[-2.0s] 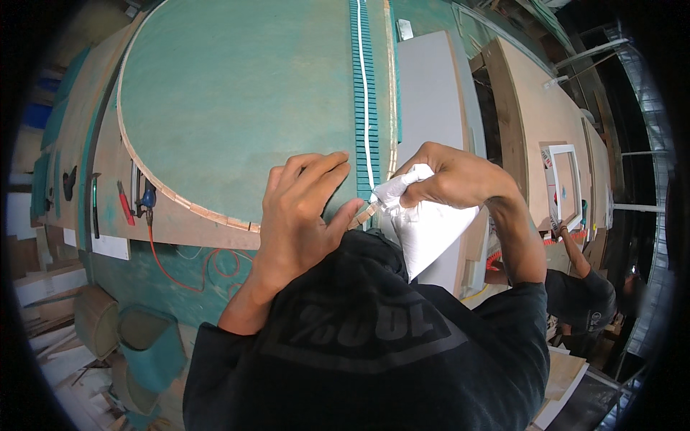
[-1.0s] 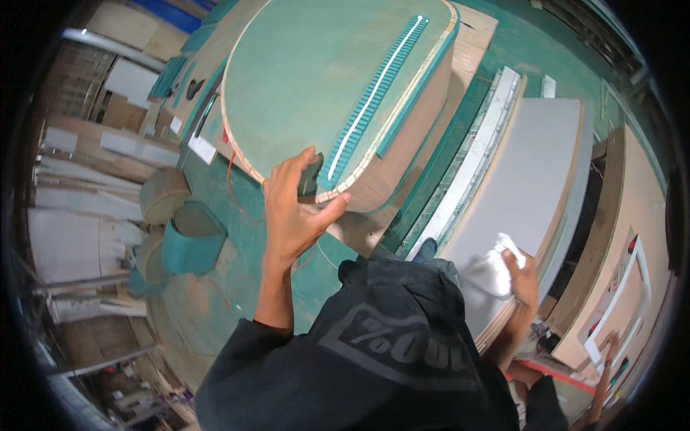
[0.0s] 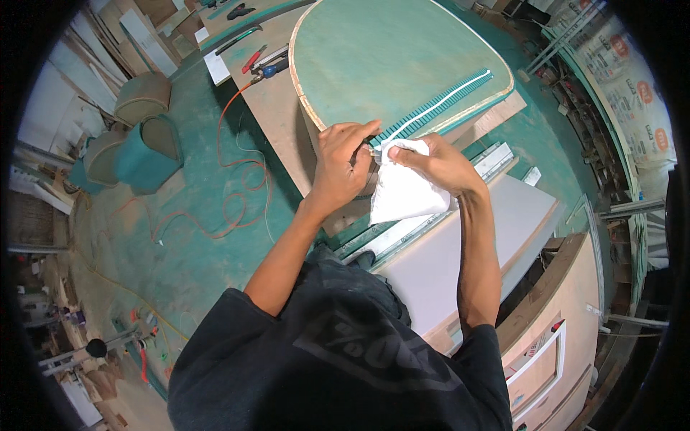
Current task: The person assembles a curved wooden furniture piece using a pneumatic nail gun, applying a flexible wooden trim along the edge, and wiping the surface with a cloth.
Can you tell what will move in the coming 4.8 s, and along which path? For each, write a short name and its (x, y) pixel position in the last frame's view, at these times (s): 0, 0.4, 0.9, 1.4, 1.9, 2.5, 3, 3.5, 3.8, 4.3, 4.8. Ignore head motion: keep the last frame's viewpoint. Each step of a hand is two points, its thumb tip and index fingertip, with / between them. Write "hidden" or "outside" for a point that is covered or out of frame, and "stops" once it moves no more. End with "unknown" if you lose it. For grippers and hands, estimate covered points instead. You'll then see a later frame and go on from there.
white plastic glue bag: (405, 186) (399, 188) (493, 273) (502, 362) (513, 362) stops
green kerfed flexible trim strip: (431, 108) (431, 108) (449, 105) (422, 81) (396, 73) (410, 81) (425, 124) (335, 204) (317, 175) (316, 161) (324, 158)
left hand: (364, 148)/(377, 124) (362, 148)/(376, 123) (378, 153)/(368, 120) (344, 116)/(333, 93) (320, 99)/(310, 79) (307, 65)/(285, 42) (324, 119)/(286, 71) (230, 221)/(217, 182) (217, 163)/(222, 153) (221, 129)/(228, 130) (248, 96)/(251, 100)
right hand: (392, 152)/(394, 161) (390, 154)/(391, 164) (488, 256)/(480, 258) (501, 363)/(503, 365) (502, 366)/(507, 373) (506, 363)/(504, 370) (457, 215)/(434, 196) (443, 191)/(432, 173) (414, 170)/(431, 164) (399, 151)/(420, 152) (402, 149)/(415, 149)

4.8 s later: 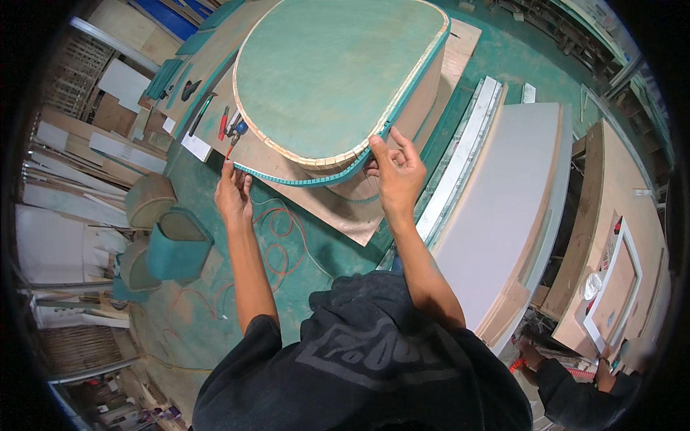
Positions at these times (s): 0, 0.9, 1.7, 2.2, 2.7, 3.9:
green kerfed flexible trim strip: (315, 182) (309, 188) (316, 177) (318, 175) (319, 178) (364, 186)
left hand: (227, 162)/(231, 164) (232, 148)/(237, 151) (240, 129)/(242, 132) (244, 125)/(247, 125) (246, 127)/(248, 127) (260, 132)/(250, 133)
right hand: (373, 138)/(390, 131) (374, 139)/(384, 134) (377, 139)/(391, 133) (379, 139)/(388, 132) (380, 140)/(385, 136) (419, 146)/(426, 146)

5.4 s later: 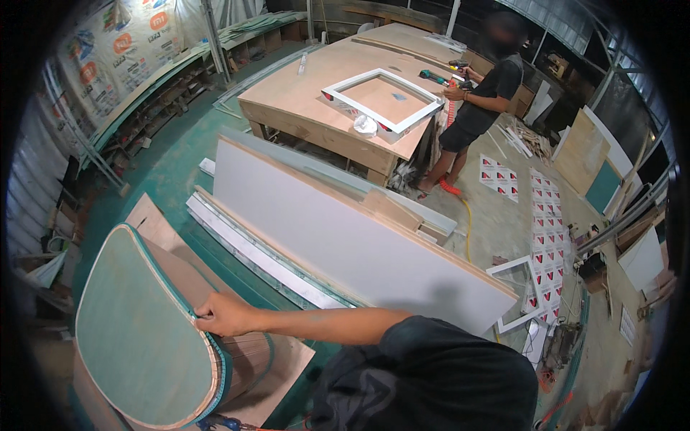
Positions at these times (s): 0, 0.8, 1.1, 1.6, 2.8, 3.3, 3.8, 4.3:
green kerfed flexible trim strip: (223, 377) (212, 400) (212, 400) (213, 401) (243, 396) (241, 397) (243, 397) (247, 394)
left hand: outside (209, 340)/(191, 328) (208, 342)/(191, 332) (209, 343)/(195, 331) (213, 331)/(204, 331) (211, 337)/(203, 332) (216, 343)/(202, 334) (212, 339)/(199, 334)
right hand: (198, 321)/(216, 322) (194, 323)/(201, 319) (194, 322)/(198, 315) (195, 321)/(201, 317) (206, 319)/(202, 313) (205, 325)/(199, 316) stops

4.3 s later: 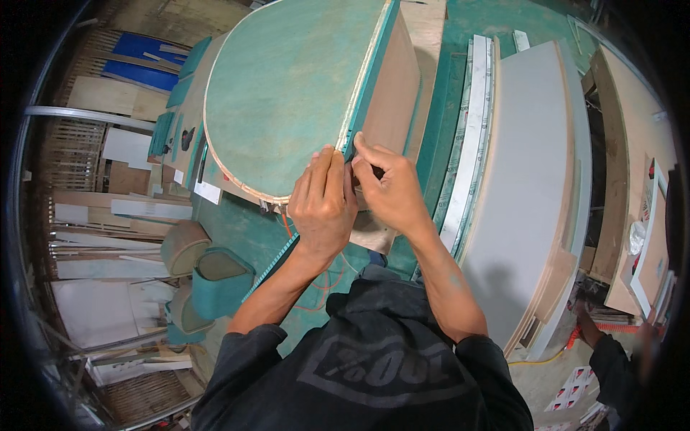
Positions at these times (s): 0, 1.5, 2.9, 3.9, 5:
green kerfed flexible trim strip: (293, 239) (354, 209) hidden hidden (345, 153)
blue pneumatic nail gun: (273, 206) (273, 206) (356, 293) (488, 237) (429, 146)
left hand: (342, 167)/(337, 153) (380, 153)/(372, 143) (352, 156)/(344, 158) (349, 156)/(342, 153) (347, 166)/(340, 156)
right hand: (359, 160)/(357, 139) (303, 226)/(306, 219) (371, 305)/(368, 288) (439, 246)/(444, 248) (410, 228)/(406, 222)

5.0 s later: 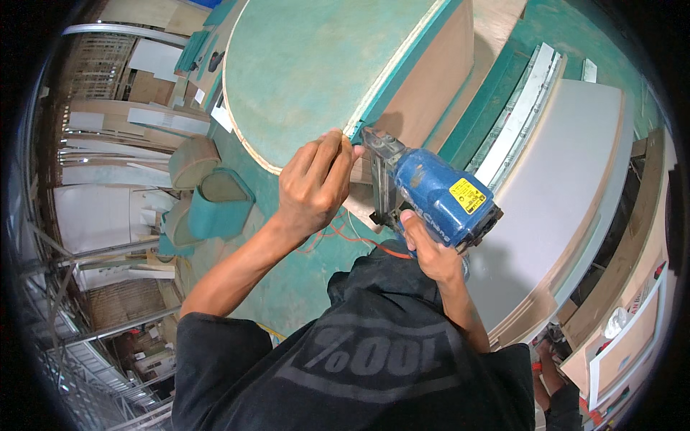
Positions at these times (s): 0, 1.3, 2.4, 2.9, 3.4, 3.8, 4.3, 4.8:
green kerfed flexible trim strip: (353, 137) (352, 134) (348, 145) (347, 146) (271, 225) (270, 231) (275, 230) (270, 227)
blue pneumatic nail gun: (426, 194) (424, 196) (427, 192) (426, 190) (421, 186) (424, 193) (438, 211) (437, 218)
left hand: (351, 150)/(345, 139) (338, 162)/(341, 136) (335, 162)/(338, 138) (333, 165)/(335, 140) (331, 163)/(331, 140) (332, 166)/(334, 140) (332, 166)/(336, 136) (338, 164)/(333, 143)
right hand: (400, 228)/(398, 220) (404, 207)/(400, 215) (407, 207)/(393, 196) (407, 207)/(391, 196) (401, 208)/(387, 190) (401, 209)/(387, 196) (422, 211)/(412, 198) (425, 221)/(414, 202)

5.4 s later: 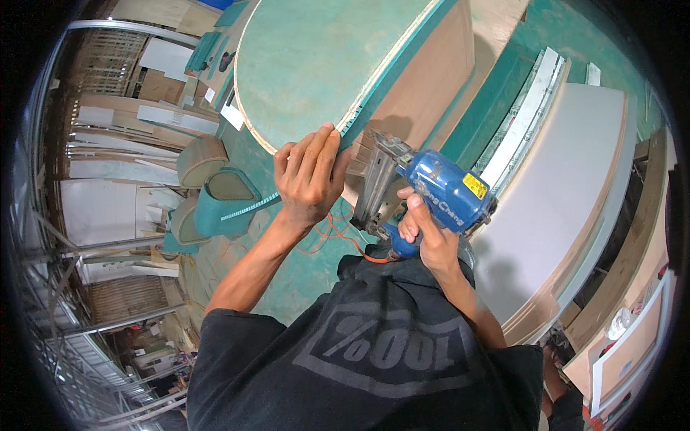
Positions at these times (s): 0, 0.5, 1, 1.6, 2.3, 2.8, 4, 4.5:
blue pneumatic nail gun: (426, 194) (418, 181) (418, 183) stops
right hand: (411, 199)/(402, 195) (404, 185)/(395, 185) (406, 184)/(395, 183) (407, 184)/(393, 182) (406, 189)/(391, 186) (407, 187)/(396, 181) (400, 205)/(391, 193) (399, 208)/(399, 184)

